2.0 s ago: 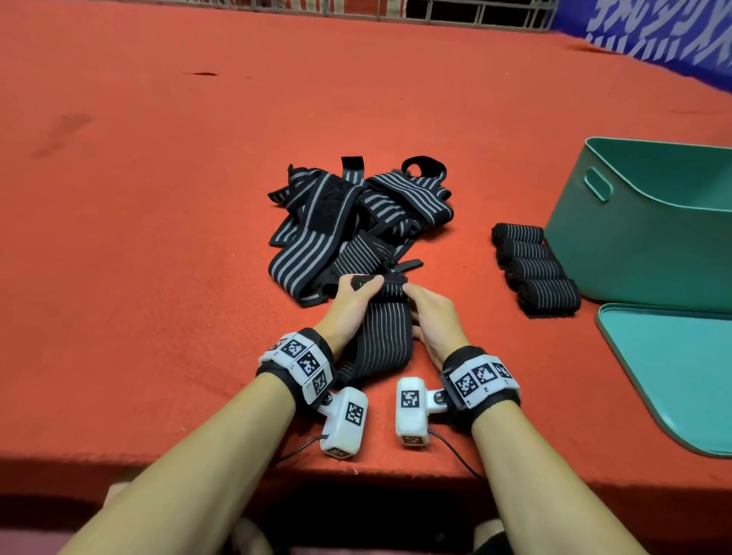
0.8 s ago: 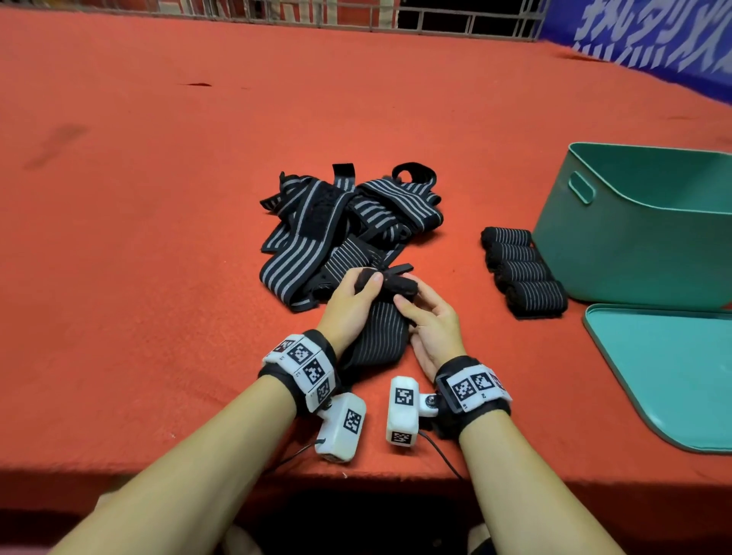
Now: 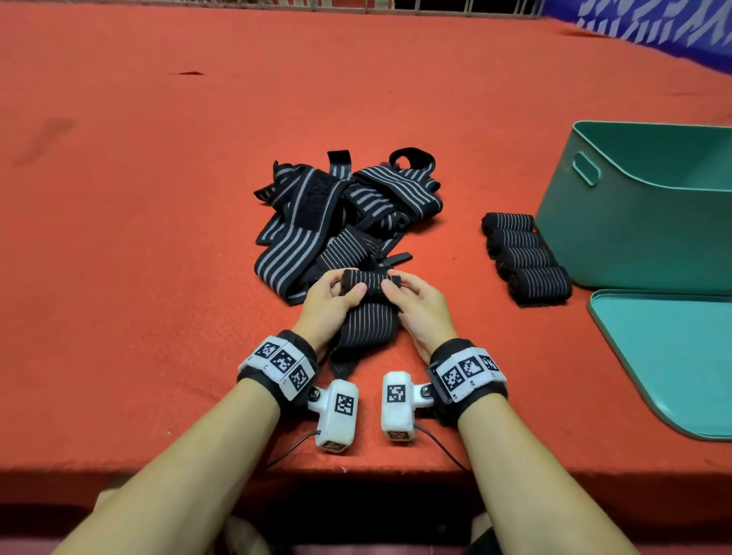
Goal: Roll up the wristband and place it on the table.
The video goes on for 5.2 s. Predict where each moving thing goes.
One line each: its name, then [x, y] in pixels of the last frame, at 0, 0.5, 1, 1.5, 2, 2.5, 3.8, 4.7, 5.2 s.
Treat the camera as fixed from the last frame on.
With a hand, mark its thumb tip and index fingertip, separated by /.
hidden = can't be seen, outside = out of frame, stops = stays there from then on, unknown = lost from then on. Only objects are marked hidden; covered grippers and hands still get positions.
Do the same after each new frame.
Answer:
black pinstriped wristband: [371, 304] [375, 286] [374, 324] [376, 327] [377, 313] [374, 314] [371, 305] stops
left hand: [362, 289]/[358, 276] [362, 265]/[358, 255] [355, 292]/[360, 286] [362, 278]/[363, 287] [354, 276]/[361, 279] [353, 273]/[358, 258] [352, 293]/[355, 281] [347, 283]/[356, 267] [347, 277]/[360, 277]
right hand: [383, 288]/[383, 279] [398, 266]/[393, 271] [401, 274]/[378, 291] [390, 297]/[390, 274] [403, 282]/[403, 278] [391, 281]/[382, 278] [386, 289]/[381, 282] [379, 292]/[375, 291] [390, 277]/[384, 280]

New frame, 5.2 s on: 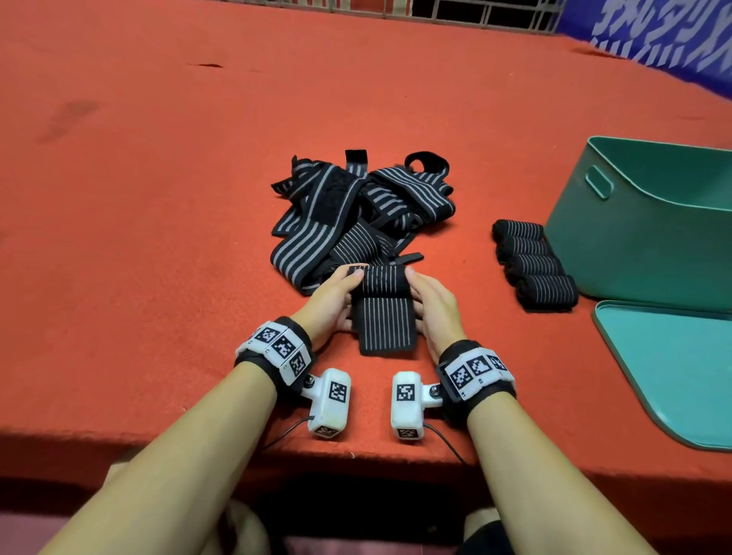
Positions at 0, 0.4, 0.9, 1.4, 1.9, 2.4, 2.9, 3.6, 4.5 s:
black pinstriped wristband: [384, 301] [385, 306] [390, 301] [387, 289] [394, 292] [390, 292] [392, 289] [509, 296] [565, 318]
black pinstriped wristband: [360, 243] [360, 243] [360, 243] [360, 243] [360, 243] [360, 243] [360, 243] [360, 243] [385, 278]
left hand: [362, 271]/[374, 272] [379, 304]/[376, 279] [367, 277]/[380, 280] [370, 284]/[375, 263] [375, 269]/[383, 282] [371, 288]/[373, 282] [380, 283]/[379, 280] [506, 301]/[488, 295] [379, 244]/[388, 237]
right hand: [404, 274]/[397, 277] [401, 270]/[388, 285] [408, 278]/[395, 275] [410, 269]/[393, 278] [408, 297]/[414, 277] [408, 278]/[410, 272] [406, 282]/[405, 277] [532, 295]/[533, 291] [393, 267]/[408, 252]

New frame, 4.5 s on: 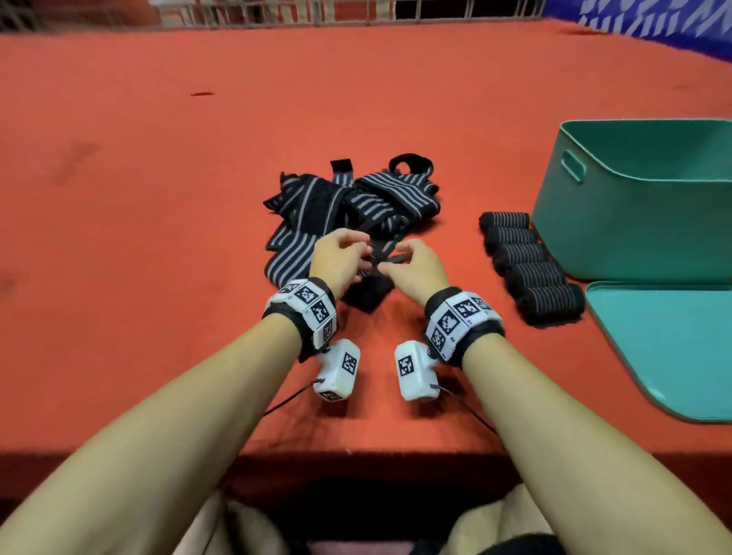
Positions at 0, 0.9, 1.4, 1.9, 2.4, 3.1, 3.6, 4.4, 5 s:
black pinstriped wristband: [372, 280] [367, 278] [395, 287] [362, 330] [367, 331] [352, 293] [356, 302] [350, 314] [345, 318]
left hand: [361, 248]/[368, 241] [329, 278]/[333, 273] [338, 289]/[335, 276] [350, 290]/[348, 305] [345, 302]/[346, 306] [279, 263]/[292, 269] [303, 292]/[308, 287] [309, 314]/[296, 312] [319, 319]/[312, 318]
right hand: [377, 269]/[392, 253] [393, 257]/[387, 258] [415, 248]/[403, 273] [374, 270]/[374, 279] [400, 260]/[390, 269] [401, 296]/[396, 271] [456, 264]/[472, 247] [409, 277]/[409, 267] [403, 294]/[417, 270]

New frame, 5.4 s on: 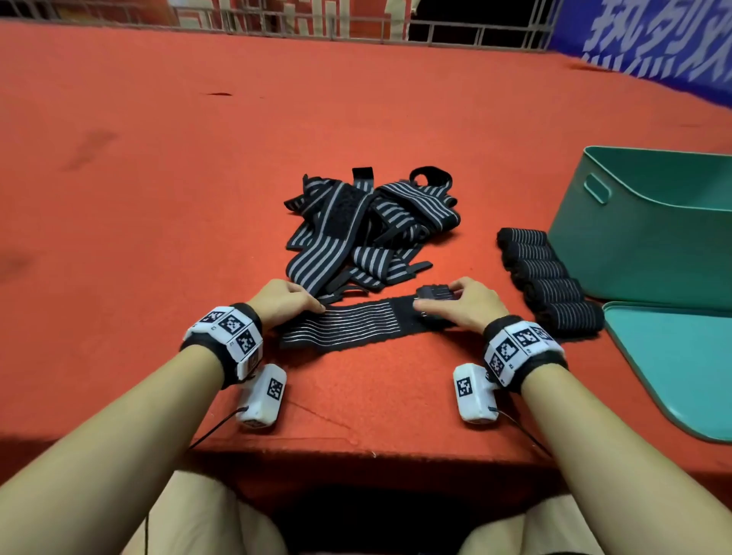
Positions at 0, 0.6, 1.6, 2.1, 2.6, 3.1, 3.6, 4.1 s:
black pinstriped wristband: [360, 323] [402, 228] [385, 311] [388, 298] [386, 277] [383, 285] [389, 293] [384, 278]
left hand: [323, 312]/[317, 313] [315, 268]/[330, 262] [363, 286]/[368, 258] [383, 264]/[385, 246] [378, 239]/[382, 228] [376, 224]/[376, 227] [372, 224]/[375, 226] [363, 219]/[367, 216]
right hand: [416, 303]/[444, 295] [468, 232]/[471, 218] [400, 273]/[398, 285] [401, 274]/[399, 262] [403, 254]/[402, 244] [407, 246]/[406, 236] [408, 238]/[407, 238] [405, 247]/[402, 249]

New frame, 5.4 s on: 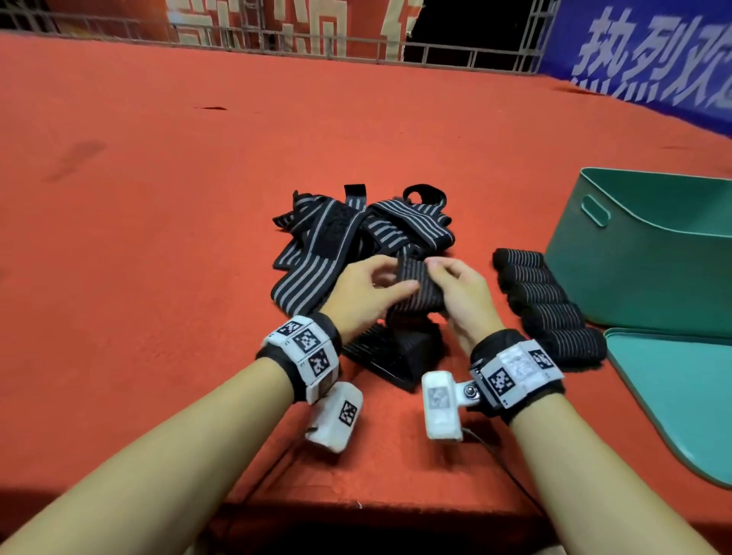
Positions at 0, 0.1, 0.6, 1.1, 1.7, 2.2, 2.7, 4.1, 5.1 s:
black pinstriped wristband: [406, 320] [392, 322] [353, 312] [343, 310] stops
pile of black and gray striped straps: [359, 238] [359, 238] [359, 238] [356, 230] [347, 233] [347, 230] [352, 229] [371, 232] [359, 221]
left hand: [411, 281]/[409, 273] [383, 289]/[381, 285] [346, 258]/[347, 250] [345, 256]/[322, 237] [291, 245]/[266, 227] [329, 264]/[327, 250] [306, 274]/[327, 269] [361, 230]/[356, 211] [290, 156]/[283, 172]
right hand: [428, 266]/[421, 264] [414, 278]/[408, 274] [370, 266]/[357, 231] [415, 223]/[414, 206] [401, 241]/[389, 216] [357, 276]/[359, 240] [411, 241]/[411, 234] [406, 247]/[442, 222] [406, 269]/[413, 246]

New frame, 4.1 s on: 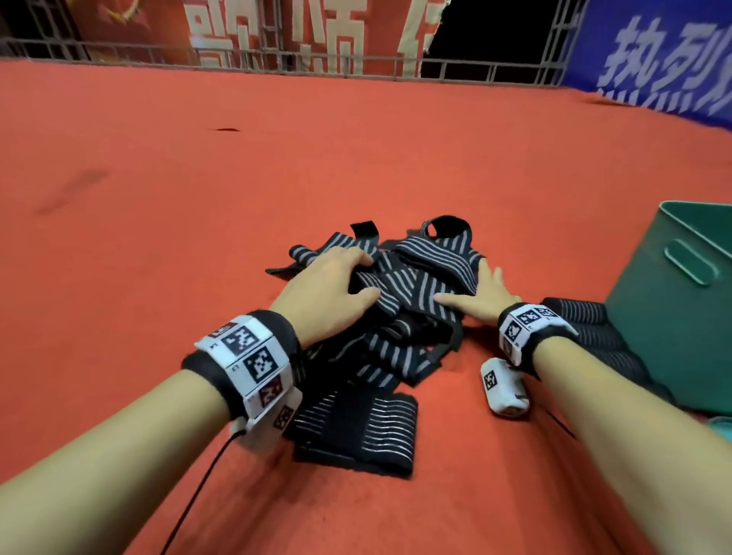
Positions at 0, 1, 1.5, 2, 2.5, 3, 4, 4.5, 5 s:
pile of black and gray striped straps: [391, 292] [363, 278] [379, 280] [345, 262] [306, 252] [296, 246] [358, 291] [378, 288] [358, 285]
left hand: [378, 287]/[372, 261] [292, 193]/[285, 209] [344, 248]/[341, 238] [281, 230]/[282, 213] [255, 232]/[251, 214] [248, 228]/[240, 214] [323, 266]/[333, 248] [386, 306]/[388, 277] [464, 325]/[475, 273]
right hand: [432, 295]/[474, 262] [432, 325]/[440, 293] [464, 265]/[462, 237] [397, 375]/[408, 305] [425, 282]/[407, 281] [327, 272]/[326, 264] [389, 283]/[408, 238] [472, 311]/[482, 293] [473, 281]/[512, 291]

